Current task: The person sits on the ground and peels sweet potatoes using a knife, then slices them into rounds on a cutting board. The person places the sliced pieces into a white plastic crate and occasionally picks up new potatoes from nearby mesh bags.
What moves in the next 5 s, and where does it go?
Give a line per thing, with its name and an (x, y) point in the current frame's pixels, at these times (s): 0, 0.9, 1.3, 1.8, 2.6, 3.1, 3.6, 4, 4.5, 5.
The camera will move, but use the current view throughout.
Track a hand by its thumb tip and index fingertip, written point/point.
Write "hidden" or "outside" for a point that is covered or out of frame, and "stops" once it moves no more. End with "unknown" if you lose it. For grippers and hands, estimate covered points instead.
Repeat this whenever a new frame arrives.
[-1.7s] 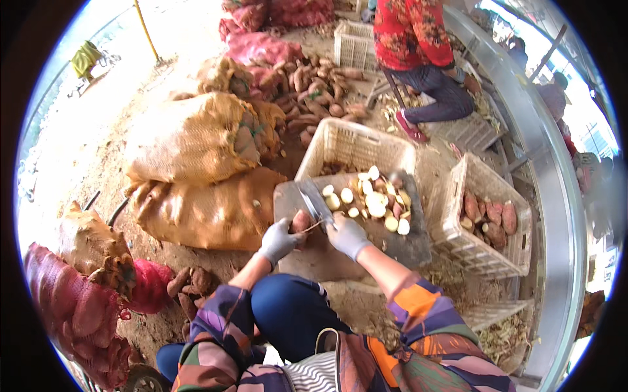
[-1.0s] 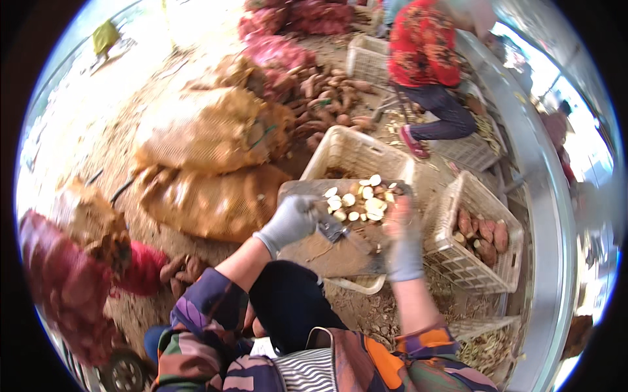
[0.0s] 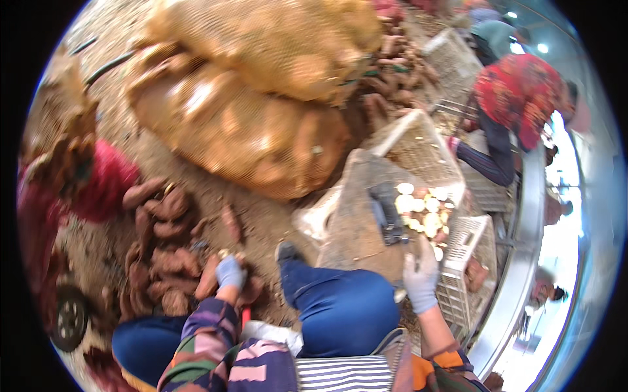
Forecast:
cleaver knife: (391, 221) (419, 231) (401, 227) (395, 213) (388, 225) (396, 228) (405, 231) (405, 231) (405, 231) (403, 225)
long thick sweet potato: (209, 277) (393, 221) (392, 222) (399, 223) (377, 227) (444, 248) hidden hidden hidden hidden
round sweet potato: (175, 203) (175, 203) (175, 203) (175, 203) (175, 203) (175, 203) (175, 203) (175, 203) (179, 188) (387, 217)
left hand: (243, 267)/(238, 262) (378, 234)/(371, 206) (379, 235)/(366, 211) (387, 215)/(377, 195) (360, 231)/(337, 231) (415, 236)/(401, 226) (160, 216)/(163, 219) (183, 219)/(160, 215) (171, 183)/(172, 182) (368, 232)/(360, 189)
right hand: (409, 257)/(423, 238) (417, 262)/(422, 262) (404, 262)/(409, 263) (393, 242)/(395, 244) (384, 254)/(386, 254) (431, 242)/(451, 228) (466, 253)/(482, 242) (438, 249)/(448, 239) (438, 250)/(450, 240) (407, 265)/(406, 256)

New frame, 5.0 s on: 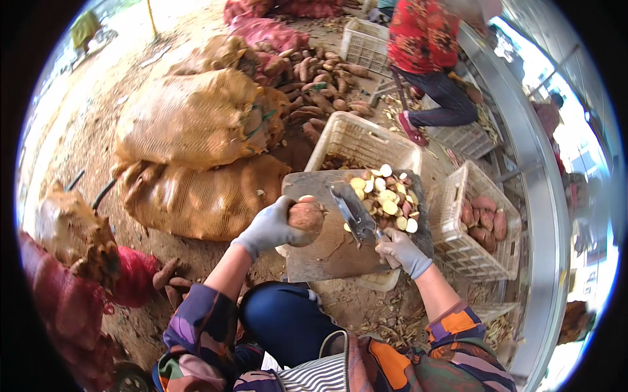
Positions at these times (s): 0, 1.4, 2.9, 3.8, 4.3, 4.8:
cleaver knife: (357, 216) (363, 220) (354, 233) (354, 233) (354, 233) (347, 248)
round sweet potato: (305, 218) (335, 229) (346, 213) hidden hidden hidden
oblong sweet potato: (233, 321) (233, 321) (233, 321) (233, 321) (238, 312) (205, 271)
left hand: (305, 236)/(293, 207) (335, 217)/(311, 213) (350, 212)/(326, 208) (173, 309)/(178, 310) (249, 311)/(247, 316) (207, 272)/(214, 271)
right hand: (376, 248)/(376, 241) (369, 251)/(376, 250) (368, 238)/(385, 217) (393, 228)/(393, 214) (397, 240)/(394, 221) (379, 256)/(375, 249)

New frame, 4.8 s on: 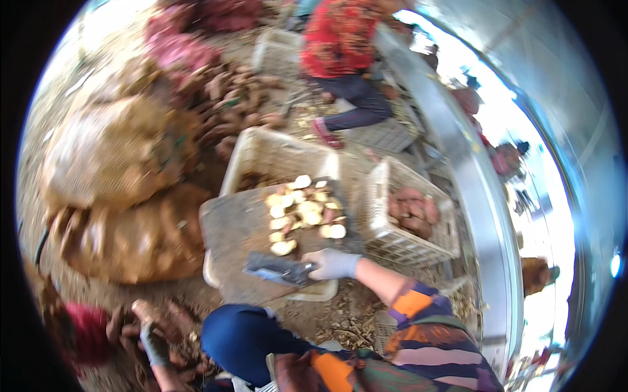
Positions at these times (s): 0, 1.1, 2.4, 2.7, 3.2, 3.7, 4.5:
cleaver knife: (280, 269) (259, 239) (270, 232) (259, 218) (280, 219) stops
oblong sweet potato: (149, 316) (248, 248) (259, 242) (255, 239) (246, 241) (358, 220) hidden
left hand: (152, 315)/(157, 313) (244, 265)/(228, 250) (254, 264)/(236, 240) (251, 259)/(233, 243) (232, 238)/(230, 234) (242, 241)/(241, 242) (234, 354)/(219, 347)
right hand: (313, 272)/(308, 265) (291, 249)/(291, 246) (295, 255)/(296, 251) (278, 238)/(277, 236) (261, 249)/(270, 221) (341, 218)/(330, 202) (318, 238)/(320, 215)

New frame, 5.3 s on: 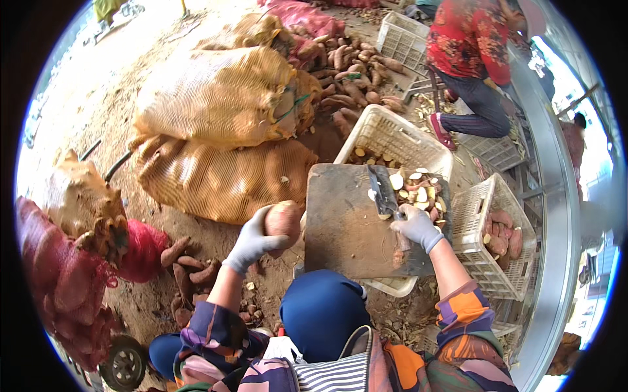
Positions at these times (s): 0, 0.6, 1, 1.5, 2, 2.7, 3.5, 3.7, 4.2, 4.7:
cleaver knife: (385, 196) (373, 225) (369, 212) (383, 223) (387, 223) (369, 209) (371, 226) (371, 226) (371, 226) (379, 228)
plump sweet potato: (282, 224) (341, 209) (350, 225) (347, 217) (351, 213) (341, 220) hidden hidden hidden hidden
curved sweet potato: (204, 274) (204, 274) (204, 274) (204, 274) (204, 274) (204, 274) (204, 274) (204, 274) (210, 273) (307, 200)
left hand: (288, 239)/(277, 208) (347, 225)/(332, 203) (348, 236)/(358, 206) (351, 226)/(346, 200) (354, 233)/(337, 205) (349, 238)/(337, 206) (146, 274)/(149, 270) (184, 270)/(184, 269) (212, 266)/(213, 265) (307, 216)/(299, 212)
right hand: (397, 223)/(401, 209) (380, 252)/(388, 249) (371, 237)/(376, 236) (384, 256)/(390, 254) (391, 260)/(398, 258) (374, 235)/(382, 227) (487, 200)/(499, 190) (426, 221)/(438, 206) (415, 237)/(422, 224) (392, 252)/(397, 244)

